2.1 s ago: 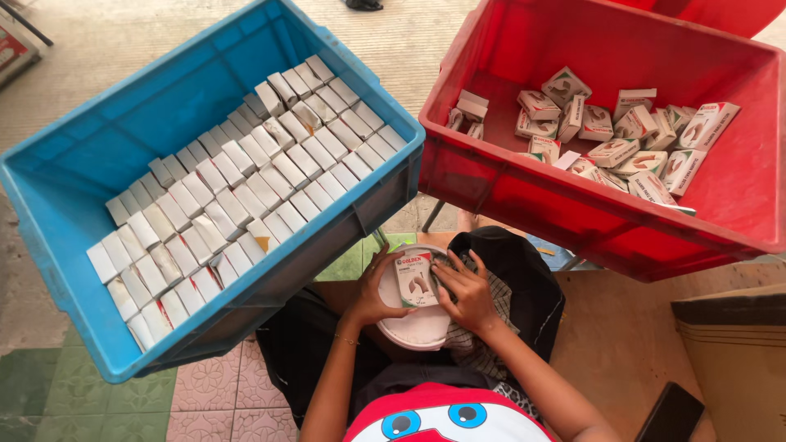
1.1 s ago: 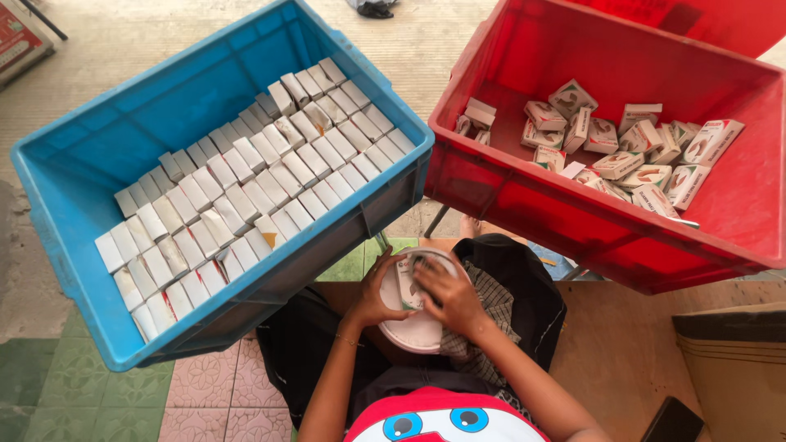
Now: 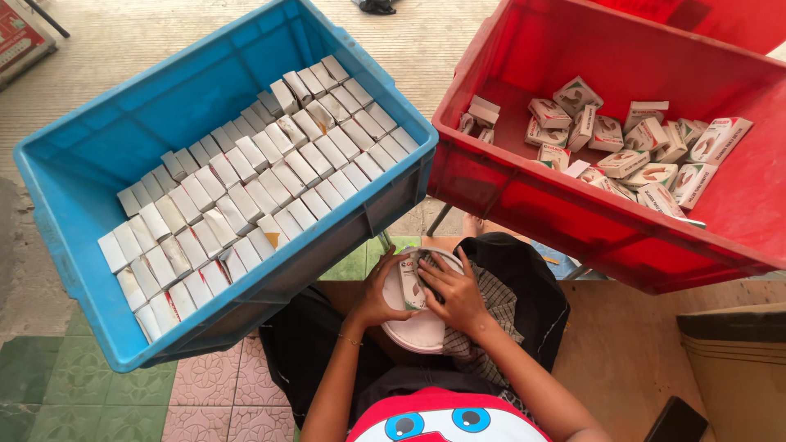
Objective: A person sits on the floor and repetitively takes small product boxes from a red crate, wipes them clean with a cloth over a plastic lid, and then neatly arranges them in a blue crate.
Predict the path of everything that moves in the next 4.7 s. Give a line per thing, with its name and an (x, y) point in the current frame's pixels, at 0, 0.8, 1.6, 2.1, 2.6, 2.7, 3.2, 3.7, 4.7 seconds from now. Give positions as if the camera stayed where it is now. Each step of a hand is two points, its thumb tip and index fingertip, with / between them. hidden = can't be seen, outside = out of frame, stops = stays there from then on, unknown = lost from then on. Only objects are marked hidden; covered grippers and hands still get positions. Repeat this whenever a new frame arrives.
small white product box with red and green print: (413, 284) (422, 284) (402, 270) (287, 188) (198, 79) (200, 67) (222, 70) (275, 102) (269, 99)
grey checked cloth: (490, 309) (476, 323) (467, 281) stops
left hand: (416, 317)/(408, 257) (417, 320)/(407, 256) (373, 278)/(374, 254) (289, 239)/(249, 190) (249, 97)/(163, 49) (239, 78)/(170, 36) (253, 86)/(203, 53) (290, 124)/(269, 90) (284, 112)/(257, 85)
right hand: (425, 291)/(418, 272) (461, 267)/(463, 241) (417, 281)/(420, 246) (333, 268)/(331, 194) (224, 125)/(207, 64) (226, 93)/(219, 48) (250, 74)/(243, 55) (287, 103)/(282, 110) (281, 98)/(271, 87)

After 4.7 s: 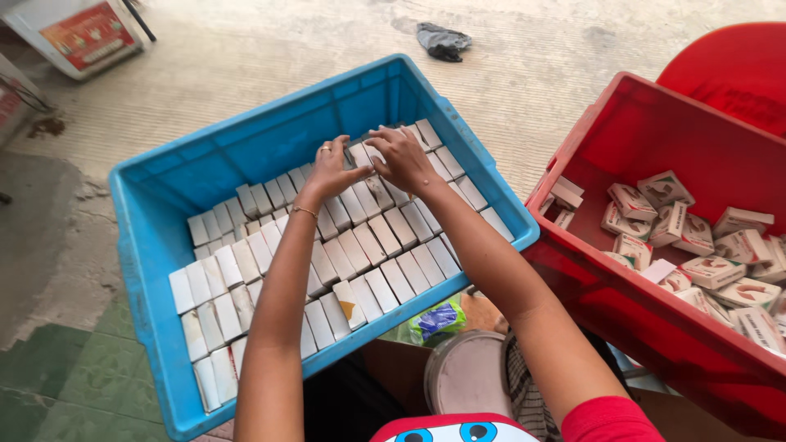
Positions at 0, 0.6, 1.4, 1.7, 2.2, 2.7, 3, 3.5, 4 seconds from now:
small white product box with red and green print: (360, 156) hidden hidden hidden hidden hidden hidden hidden (404, 166)
small white product box with red and green print: (631, 201) (631, 201) (631, 201) (642, 198) (645, 202) (650, 200) (648, 201) (746, 157) (709, 223)
left hand: (373, 172)/(350, 139) (497, 166)/(486, 122) (668, 192)/(639, 169) (653, 163)/(616, 152) (691, 173)/(641, 186) (694, 177)/(633, 177) (664, 173)/(628, 197) (761, 157)/(730, 168) (710, 282)/(656, 229)
right hand: (372, 158)/(365, 144) (499, 155)/(503, 139) (662, 199)/(667, 198) (636, 211)/(654, 205) (623, 203)/(645, 206) (639, 202)/(652, 206) (658, 190)/(658, 196) (755, 178)/outside outside

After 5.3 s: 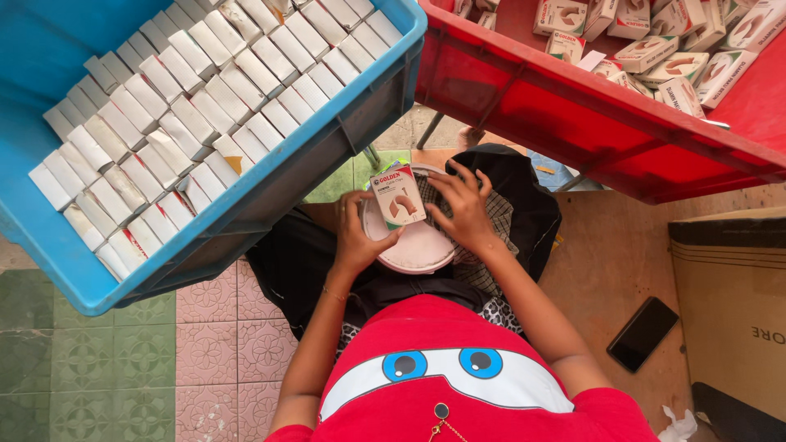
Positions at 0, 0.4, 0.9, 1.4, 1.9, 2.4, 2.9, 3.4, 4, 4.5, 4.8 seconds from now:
small white product box with red and green print: (398, 198) (410, 202) (413, 195) (413, 204) (414, 197) (410, 197) (404, 201) (405, 198) stops
grey checked cloth: (489, 233) (488, 219) (462, 232) (464, 234) (466, 226) (472, 220) (482, 211) (498, 219) (468, 219) (453, 195) (455, 193)
left hand: (402, 233)/(371, 196) (412, 236)/(399, 172) (410, 233)/(401, 178) (419, 233)/(408, 181) (416, 239)/(403, 174) (414, 234)/(401, 173) (410, 231)/(397, 172) stops
right hand: (425, 202)/(427, 183) (428, 224)/(426, 225) (394, 231)/(394, 200) (403, 219)/(413, 183) (404, 239)/(402, 209) (403, 242)/(399, 211) (400, 217)/(397, 188) (395, 216)/(392, 211) stops

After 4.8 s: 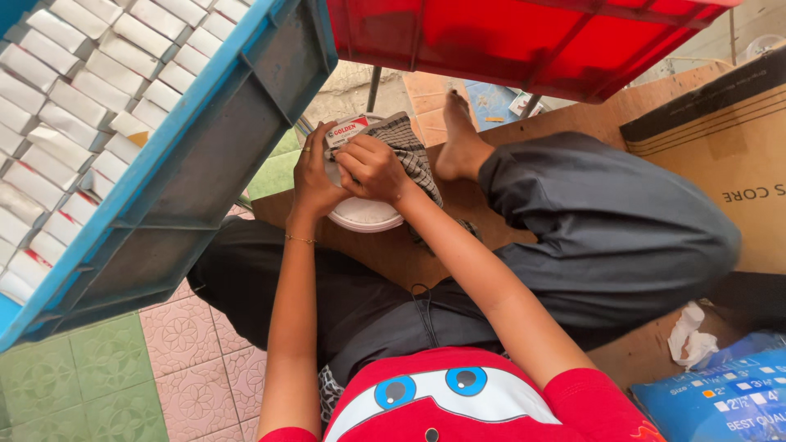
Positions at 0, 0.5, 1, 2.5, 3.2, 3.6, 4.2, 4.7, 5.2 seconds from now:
small white product box with red and green print: (346, 139) (347, 141) (346, 144) (335, 153) (345, 153) (344, 147) stops
grey checked cloth: (408, 153) (409, 158) (401, 149) (406, 173) (408, 153) (405, 143) (398, 143) stops
right hand: (337, 165)/(338, 160) (333, 164)/(330, 151) (350, 192)/(335, 159) (339, 161)/(333, 132) (343, 156)/(337, 128) (343, 159)/(336, 129) (357, 190)/(340, 155) (357, 206)/(332, 169) (354, 203)/(329, 162)

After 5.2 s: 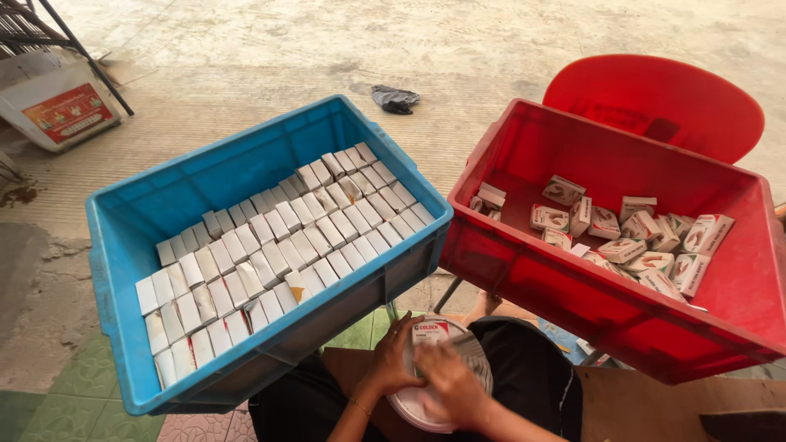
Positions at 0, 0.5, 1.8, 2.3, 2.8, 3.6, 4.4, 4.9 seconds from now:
grey checked cloth: (472, 357) (471, 342) (476, 363) (483, 357) (476, 355) (465, 363) (461, 341) (474, 352)
right hand: (420, 397)/(413, 355) (430, 359)/(422, 333) (425, 402)/(414, 375) (440, 380)/(434, 353) (435, 366)/(425, 348) (427, 405)/(413, 377) (455, 365)/(443, 344) (424, 378)/(420, 347)

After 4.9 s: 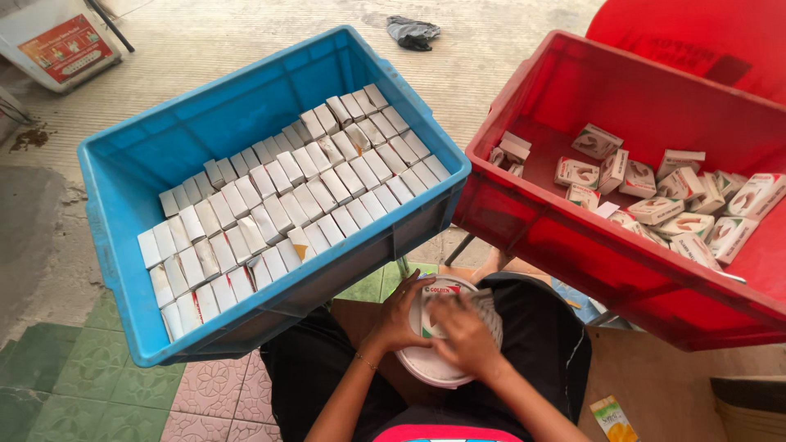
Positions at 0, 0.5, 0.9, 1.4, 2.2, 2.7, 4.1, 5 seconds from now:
right hand: (430, 338)/(427, 307) (424, 357)/(420, 316) (428, 362)/(421, 324) (437, 332)/(440, 298) (432, 331)/(424, 307) (425, 356)/(419, 328) (435, 347)/(425, 328) (436, 349)/(431, 331)

